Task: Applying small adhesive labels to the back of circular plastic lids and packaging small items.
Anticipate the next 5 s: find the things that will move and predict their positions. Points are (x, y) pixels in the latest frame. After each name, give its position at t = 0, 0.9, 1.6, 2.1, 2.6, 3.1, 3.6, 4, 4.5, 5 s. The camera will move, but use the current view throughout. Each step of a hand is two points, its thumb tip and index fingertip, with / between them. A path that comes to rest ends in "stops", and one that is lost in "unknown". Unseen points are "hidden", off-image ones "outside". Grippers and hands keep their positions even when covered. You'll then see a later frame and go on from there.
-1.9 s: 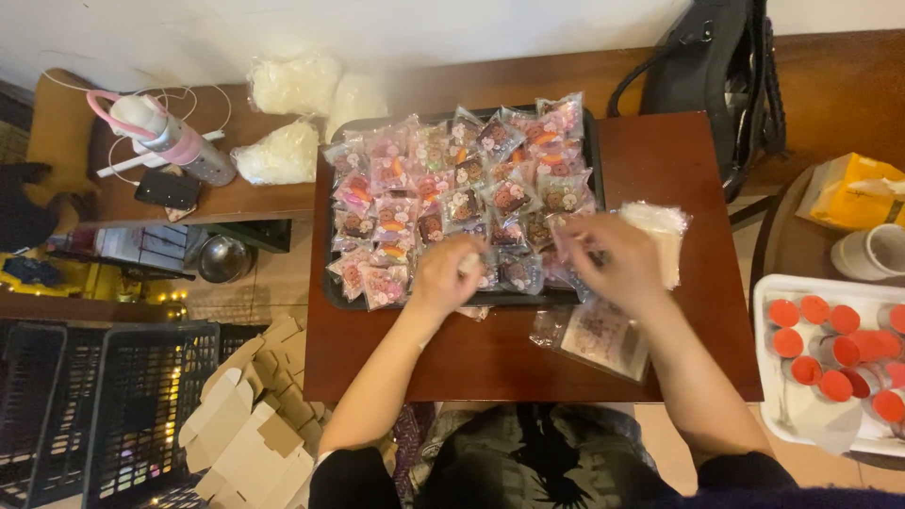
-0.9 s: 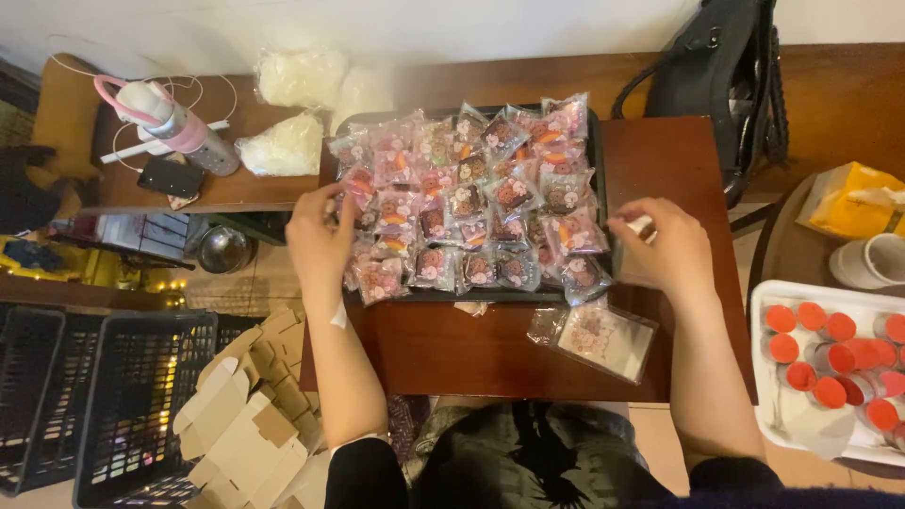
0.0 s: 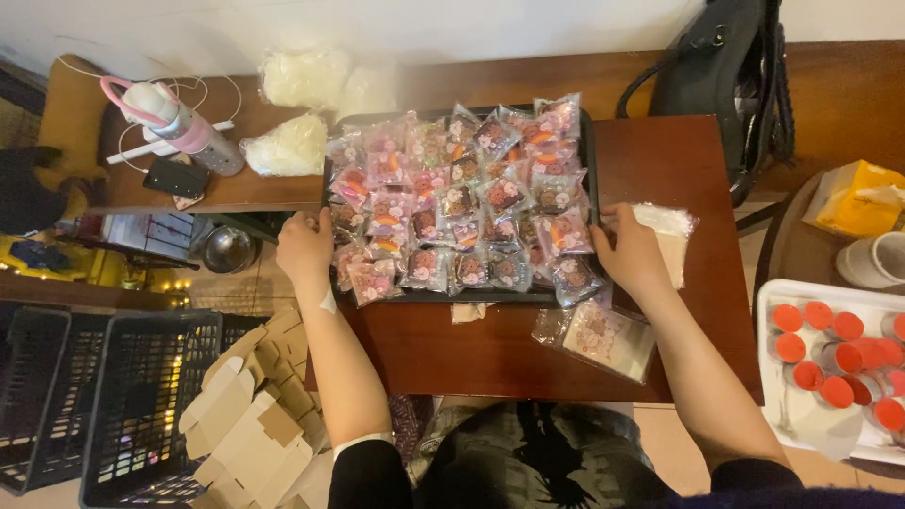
stack of grid-patterned plastic bags: (662, 243) (638, 244) (639, 226) (622, 207) (627, 196) (635, 191) stops
stack of floral plastic bags: (607, 339) (607, 339) (607, 339) (628, 296) (633, 264) (625, 266) (618, 265) (636, 257) stops
left hand: (326, 210)/(315, 225) (298, 202)/(294, 210) (577, 313)/(587, 300) (600, 319)/(591, 289) (611, 294)/(611, 278) (591, 311)/(608, 298) (581, 305)/(578, 295) (586, 319)/(595, 308) (596, 327)/(607, 311) (631, 328)/(638, 313)
right hand: (595, 230)/(607, 213) (623, 212)/(630, 194) (625, 266)/(621, 231) (610, 245)/(611, 217) (624, 232)/(626, 204) (638, 238)/(626, 228) (641, 250)/(628, 253) (655, 222)/(652, 246) (686, 217)/(680, 192) (761, 301)/(760, 286)

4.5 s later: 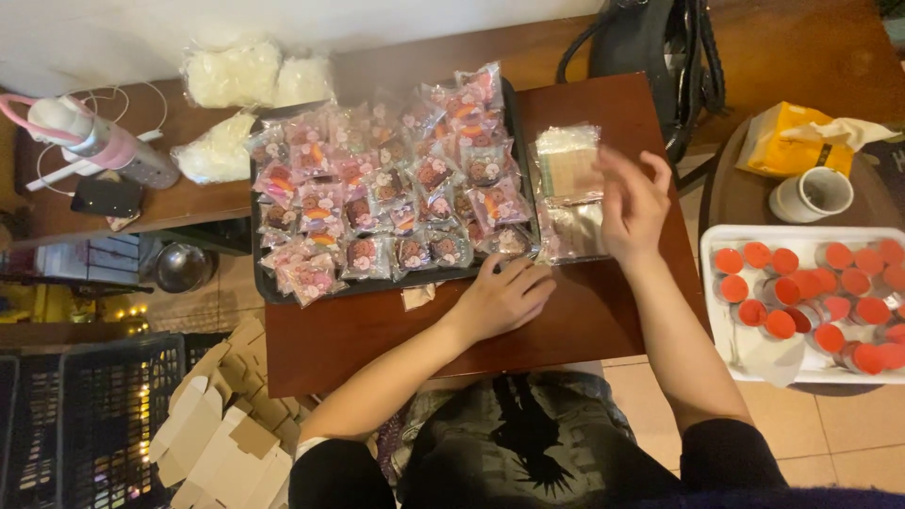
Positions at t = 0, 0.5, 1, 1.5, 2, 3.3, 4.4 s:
red tealight candle: (728, 260) (728, 260) (748, 249) (715, 247) (678, 244) (512, 296) (512, 296)
red tealight candle: (733, 288) (743, 283) (752, 278) (757, 286) (702, 276) (544, 292) (544, 292)
red tealight candle: (756, 254) (756, 254) (756, 254) (756, 254) (756, 254) (769, 252) (496, 289)
red tealight candle: (785, 260) (785, 260) (785, 260) (785, 260) (785, 260) (800, 258) (580, 275)
left hand: (544, 301)/(550, 284) (574, 298)/(579, 282) (729, 270)/(737, 250) (752, 251)/(757, 241) (678, 267)/(679, 221) (751, 271)/(766, 259) (506, 306)/(506, 273)
right hand: (612, 181)/(602, 156) (696, 255)/(693, 241) (739, 278)/(765, 258) (740, 285)/(766, 262) (690, 282)/(719, 252) (774, 288)/(806, 263) (599, 273)/(595, 260)

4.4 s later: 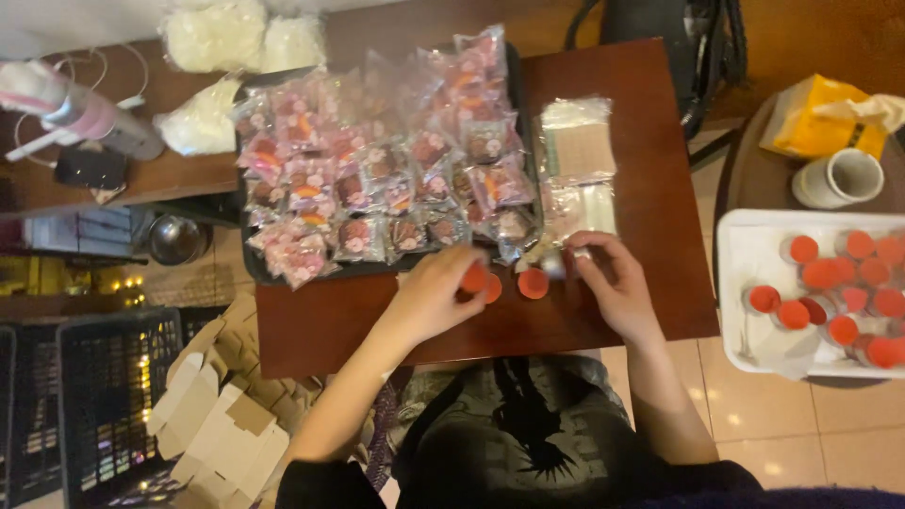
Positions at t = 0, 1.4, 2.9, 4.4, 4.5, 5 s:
crumpled tissue: (534, 256) (552, 245) (517, 299) (537, 253) (535, 254) (520, 265)
red tealight candle: (474, 279) (466, 291) (476, 293) (443, 297) stops
left hand: (482, 297)/(481, 263) (483, 304)/(471, 268) (494, 296)/(479, 271) (446, 315)/(449, 279) (462, 322)/(458, 275) (482, 298)/(470, 259)
right hand: (580, 262)/(576, 248) (577, 238)/(576, 225) (511, 293)/(500, 265) (541, 252)/(529, 237) (540, 254)/(528, 237) (530, 261)/(511, 231)

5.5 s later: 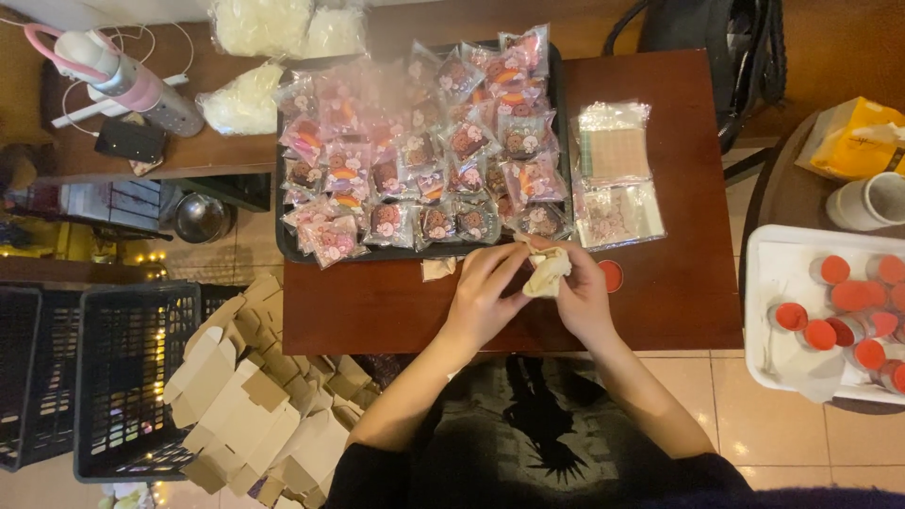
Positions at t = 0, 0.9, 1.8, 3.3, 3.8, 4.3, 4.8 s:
crumpled tissue: (546, 271) (545, 272) (605, 242) (548, 259) (532, 269) (552, 270) (575, 278)
red tealight candle: (518, 262) (515, 251) (480, 278) (538, 265) (530, 271) (521, 277) (513, 284)
left hand: (532, 285)/(525, 248) (521, 275)/(505, 233) (493, 298)/(483, 256) (542, 280)/(534, 248) (527, 281)/(514, 259) (541, 285)/(527, 253) (515, 297)/(519, 261)
right hand: (542, 268)/(540, 245) (553, 276)/(537, 246) (608, 246)/(622, 216) (553, 276)/(552, 250) (552, 279)/(538, 266) (553, 284)/(559, 234) (548, 274)/(554, 267)

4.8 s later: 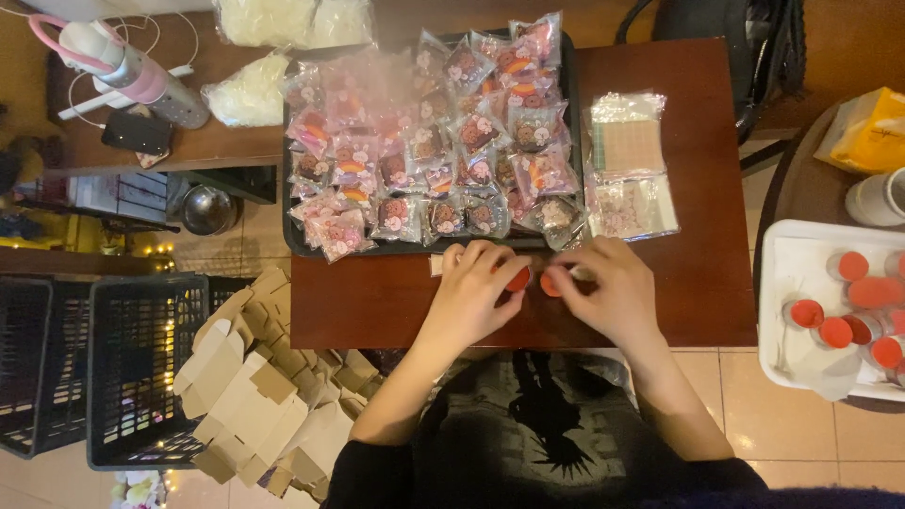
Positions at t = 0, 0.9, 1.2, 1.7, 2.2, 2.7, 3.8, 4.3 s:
crumpled tissue: (581, 273) (573, 278) (571, 280) (581, 258) (557, 261) (558, 266) (581, 283) (632, 278)
red tealight candle: (552, 281) (552, 281) (554, 277) (542, 262) (548, 267) (546, 260) (531, 258) (541, 276)
left hand: (520, 292)/(524, 256) (529, 285)/(529, 262) (534, 287)/(538, 264) (545, 281)/(537, 239) (557, 282)/(540, 252) (557, 277)/(534, 253) (534, 273)/(520, 235) (535, 294)/(542, 256)
right hand: (554, 269)/(560, 262) (543, 313)/(545, 264) (556, 294)/(557, 261) (593, 246)/(583, 228) (568, 252)/(546, 234) (561, 281)/(563, 223) (559, 277)/(562, 265) (592, 289)/(619, 243)

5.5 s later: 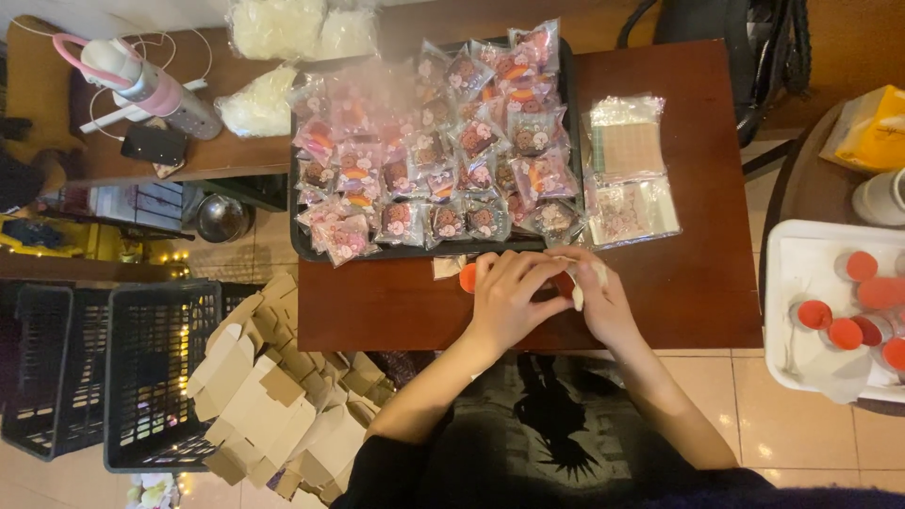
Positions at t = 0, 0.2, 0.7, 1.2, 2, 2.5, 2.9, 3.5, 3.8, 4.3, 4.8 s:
crumpled tissue: (584, 280) (588, 283) (596, 248) (587, 248) stops
red tealight candle: (564, 284) (575, 291) (524, 265) (523, 266) (528, 264) (612, 171) (610, 174) (615, 159) (559, 180) (557, 213) (558, 210)
single clear patterned bag: hidden hidden hidden hidden (626, 129) (630, 133) (690, 126) (697, 89) (586, 205) (543, 211) (567, 219)
left hand: (572, 297)/(561, 263) (581, 307)/(572, 274) (538, 283)/(519, 245) (535, 280)/(516, 247) (538, 282)/(527, 245) (624, 188)/(611, 149) (622, 190)/(603, 153) (624, 180)/(607, 142) (561, 200)/(567, 167) (559, 239)/(562, 200) (555, 221)/(554, 177)
right hand: (581, 260)/(553, 253) (595, 253)/(566, 263) (595, 254)/(615, 235) (591, 253)/(612, 228) (639, 159)/(634, 149) (639, 153)/(648, 152) (726, 111)/(729, 113) (688, 130)/(690, 131) (568, 206)/(579, 201) (573, 217)/(576, 185) (559, 233)/(564, 192)

